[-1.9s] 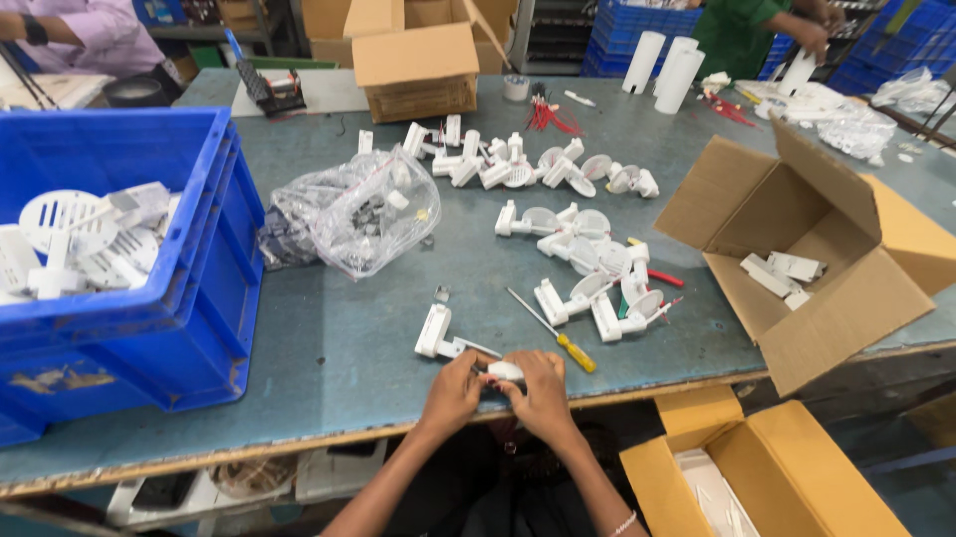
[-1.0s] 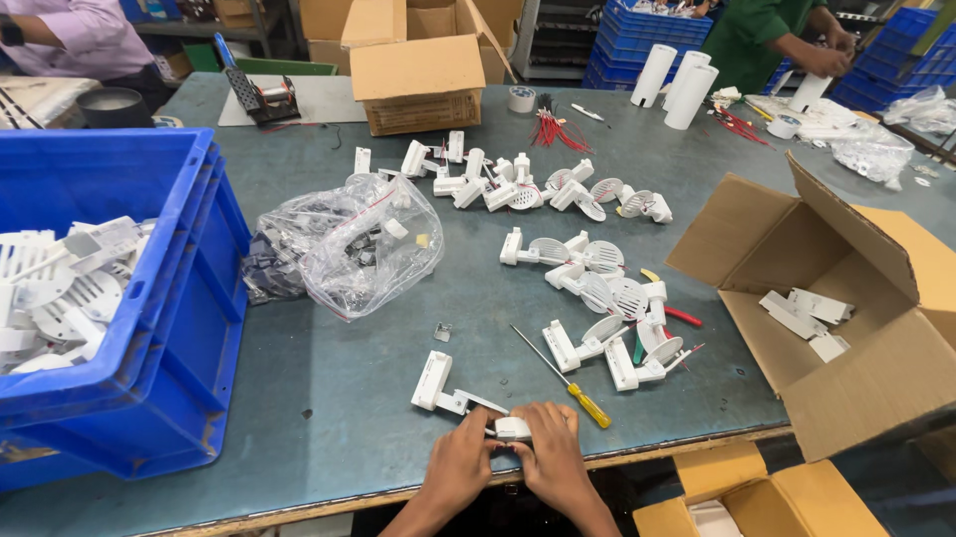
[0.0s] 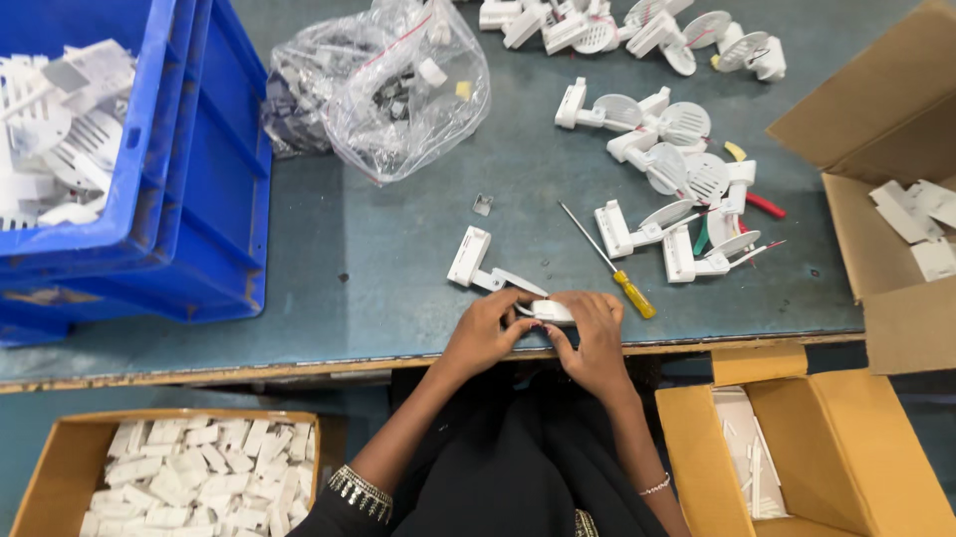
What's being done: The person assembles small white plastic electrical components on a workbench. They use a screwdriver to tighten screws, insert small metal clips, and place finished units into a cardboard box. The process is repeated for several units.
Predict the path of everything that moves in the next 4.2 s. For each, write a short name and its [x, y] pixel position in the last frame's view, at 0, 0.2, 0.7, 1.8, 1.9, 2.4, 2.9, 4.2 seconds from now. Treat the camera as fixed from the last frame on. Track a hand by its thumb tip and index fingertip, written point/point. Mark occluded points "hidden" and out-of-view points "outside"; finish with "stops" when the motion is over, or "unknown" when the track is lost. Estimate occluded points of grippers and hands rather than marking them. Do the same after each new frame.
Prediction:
right hand: [547, 327]/[552, 301] [542, 327]/[550, 301] [535, 321]/[547, 299] [583, 298]/[575, 300] [580, 298]/[574, 300] [578, 304]/[576, 306] [633, 301]/[618, 306] [873, 212]/[932, 211]

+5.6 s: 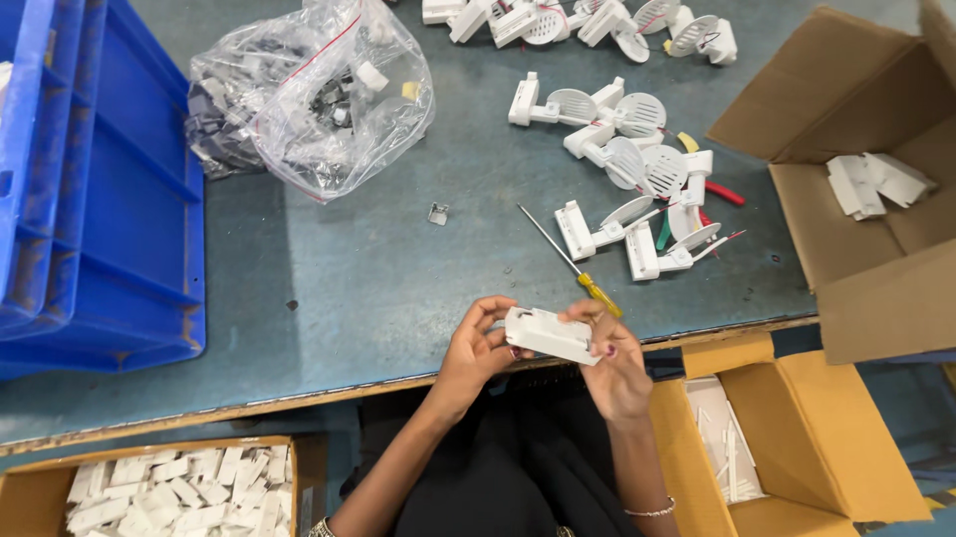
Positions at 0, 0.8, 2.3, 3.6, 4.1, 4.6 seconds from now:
white rectangular driver module: [553, 336] [540, 336] [553, 307] [556, 302] [543, 297] [519, 322]
white light fixture with round plate: [605, 234] [605, 234] [313, 204] [381, 325] stops
left hand: [527, 350]/[519, 304] [527, 303]/[546, 290] [388, 175]/[388, 169] [455, 313]/[459, 305] [460, 309]/[457, 303] [464, 316]/[460, 311]
right hand: [605, 349]/[598, 352] [543, 363]/[539, 311] [547, 322]/[568, 291] [475, 311]/[471, 311] [524, 305]/[537, 275] [594, 296]/[600, 274]

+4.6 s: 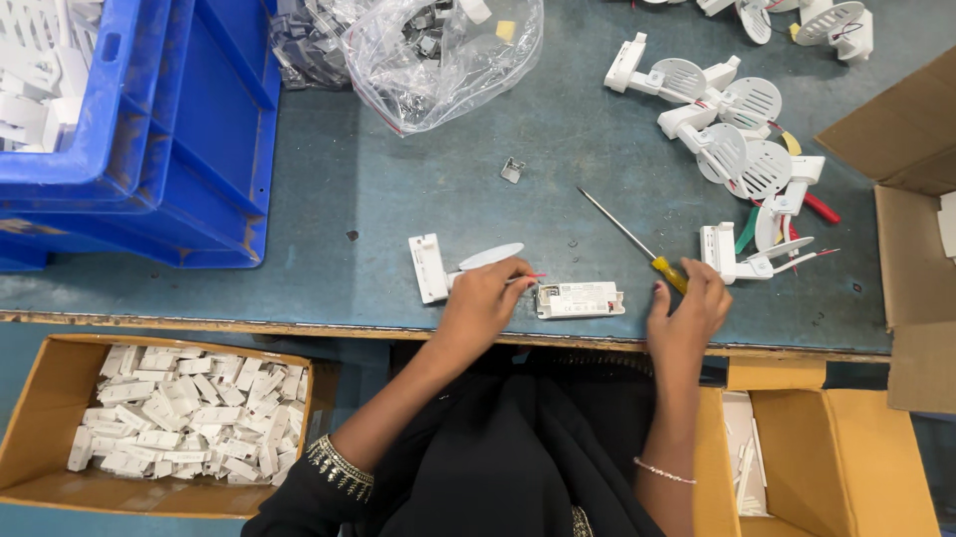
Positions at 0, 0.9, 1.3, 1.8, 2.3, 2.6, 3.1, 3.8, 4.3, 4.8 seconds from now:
white light fixture with round plate: [459, 274] [473, 286] stops
yellow-handled screwdriver: [647, 252] [697, 305] [658, 291] [654, 297] [655, 297] [642, 294] [643, 292] [653, 290] [650, 293] [645, 306]
left hand: [529, 278]/[525, 272] [541, 287]/[537, 287] [542, 288]/[538, 286] [540, 288]/[537, 285] [540, 287]/[538, 281] [541, 287]/[539, 282] [539, 304]/[545, 286] [531, 298]/[539, 282] [539, 293]/[544, 282] [539, 291]/[538, 288]
right hand: [660, 283]/[673, 262] [888, 313]/[773, 341] [783, 265]/[715, 317] [769, 274]/[731, 330] [767, 270]/[736, 325] [731, 263]/[728, 318] [727, 255]/[726, 313] [739, 253]/[731, 306] [727, 262]/[722, 316] [721, 287]/[717, 338]

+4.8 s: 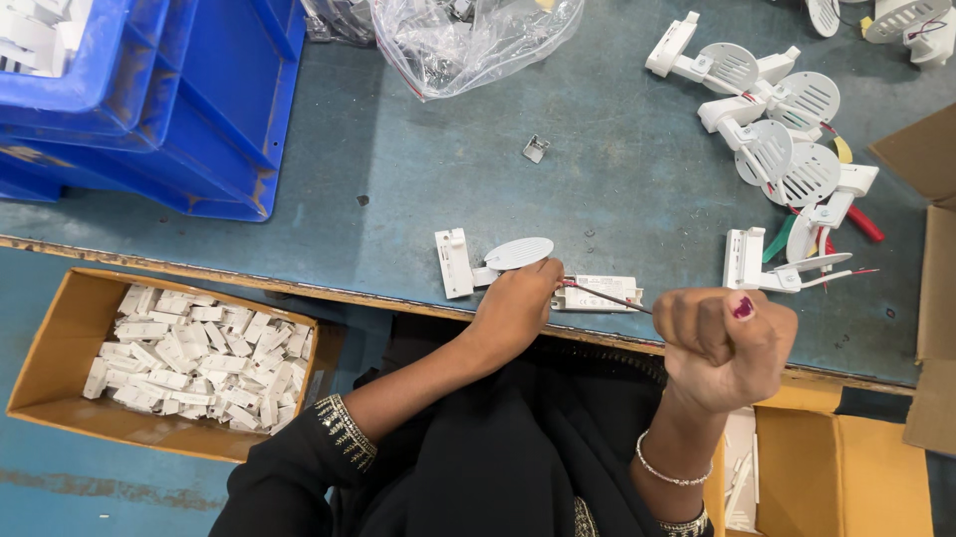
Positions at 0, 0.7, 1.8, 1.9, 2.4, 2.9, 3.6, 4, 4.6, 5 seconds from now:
white light fixture with round plate: [485, 272] [488, 273] [491, 271] [493, 265] [499, 249] [492, 257] [489, 256] [511, 240] stops
yellow-handled screwdriver: [662, 315] [662, 315] [665, 311] [664, 309] [690, 323] [664, 314] [618, 302] [630, 301] [624, 324] [631, 317]
left hand: [552, 284]/[551, 280] [542, 291]/[555, 277] [566, 284]/[569, 279] [564, 283]/[570, 277] [562, 277]/[568, 264] [572, 265]/[568, 259] [569, 271]/[574, 262] [572, 277]/[570, 265] [568, 281]/[571, 270] [562, 282]/[568, 272]
right hand: [750, 306]/[737, 359] [745, 300]/[739, 353] [755, 281]/[752, 335] [752, 274]/[747, 331] [808, 308]/[779, 356] [634, 288]/[625, 287] [584, 276]/[584, 275] [591, 275]/[588, 270] [591, 287]/[587, 285] [591, 295]/[584, 294]

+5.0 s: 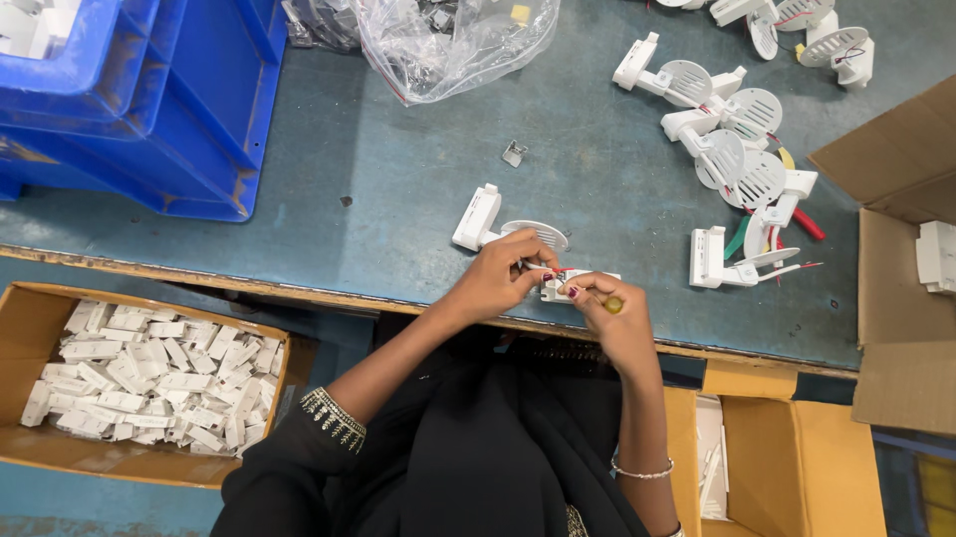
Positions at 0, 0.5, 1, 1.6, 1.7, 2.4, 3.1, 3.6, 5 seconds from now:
yellow-handled screwdriver: [609, 309] [653, 331] [679, 305] [663, 280] [661, 274] [662, 272] [664, 273] [673, 282] [651, 259]
right hand: [572, 290]/[565, 289] [731, 273]/[719, 300] [829, 298]/[764, 344] [783, 254]/[739, 309] [776, 242]/[736, 305] [770, 238]/[739, 301] [770, 239]/[733, 298] [788, 251]/[739, 308] [735, 203]/[723, 268]

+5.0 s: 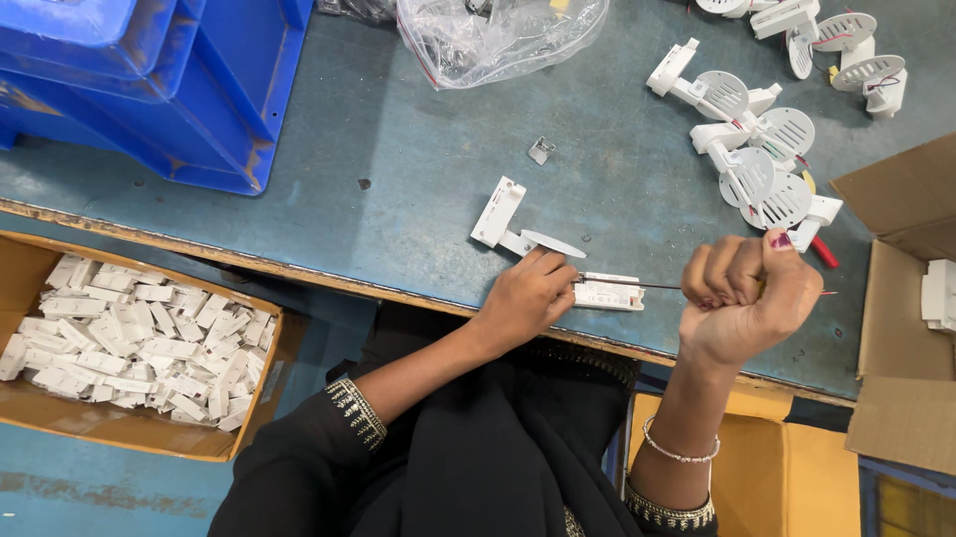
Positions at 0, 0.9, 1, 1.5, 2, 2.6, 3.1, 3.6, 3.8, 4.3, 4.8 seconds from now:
yellow-handled screwdriver: [687, 288] [691, 286] [692, 287] [697, 288] [677, 281] [668, 282] stops
small grey clip: [541, 151] [541, 151] [541, 151] [541, 151] [541, 151] [541, 151] [541, 151] [616, 201] [627, 228] [633, 226] [585, 274]
left hand: [570, 290]/[569, 281] [576, 276]/[575, 270] [575, 278]/[575, 271] [575, 281]/[573, 273] [569, 277]/[573, 269] [559, 275]/[566, 266] [558, 271]/[572, 258] [551, 264]/[567, 247] stops
right hand: [785, 239]/[761, 304] [793, 238]/[771, 302] [795, 239]/[772, 304] [834, 260]/[787, 312] [746, 304]/[738, 306] [590, 307]/[599, 282] [551, 179]/[558, 142] [613, 200]/[606, 182] [630, 236]/[618, 215] [623, 240]/[632, 205] [584, 289]/[590, 262]

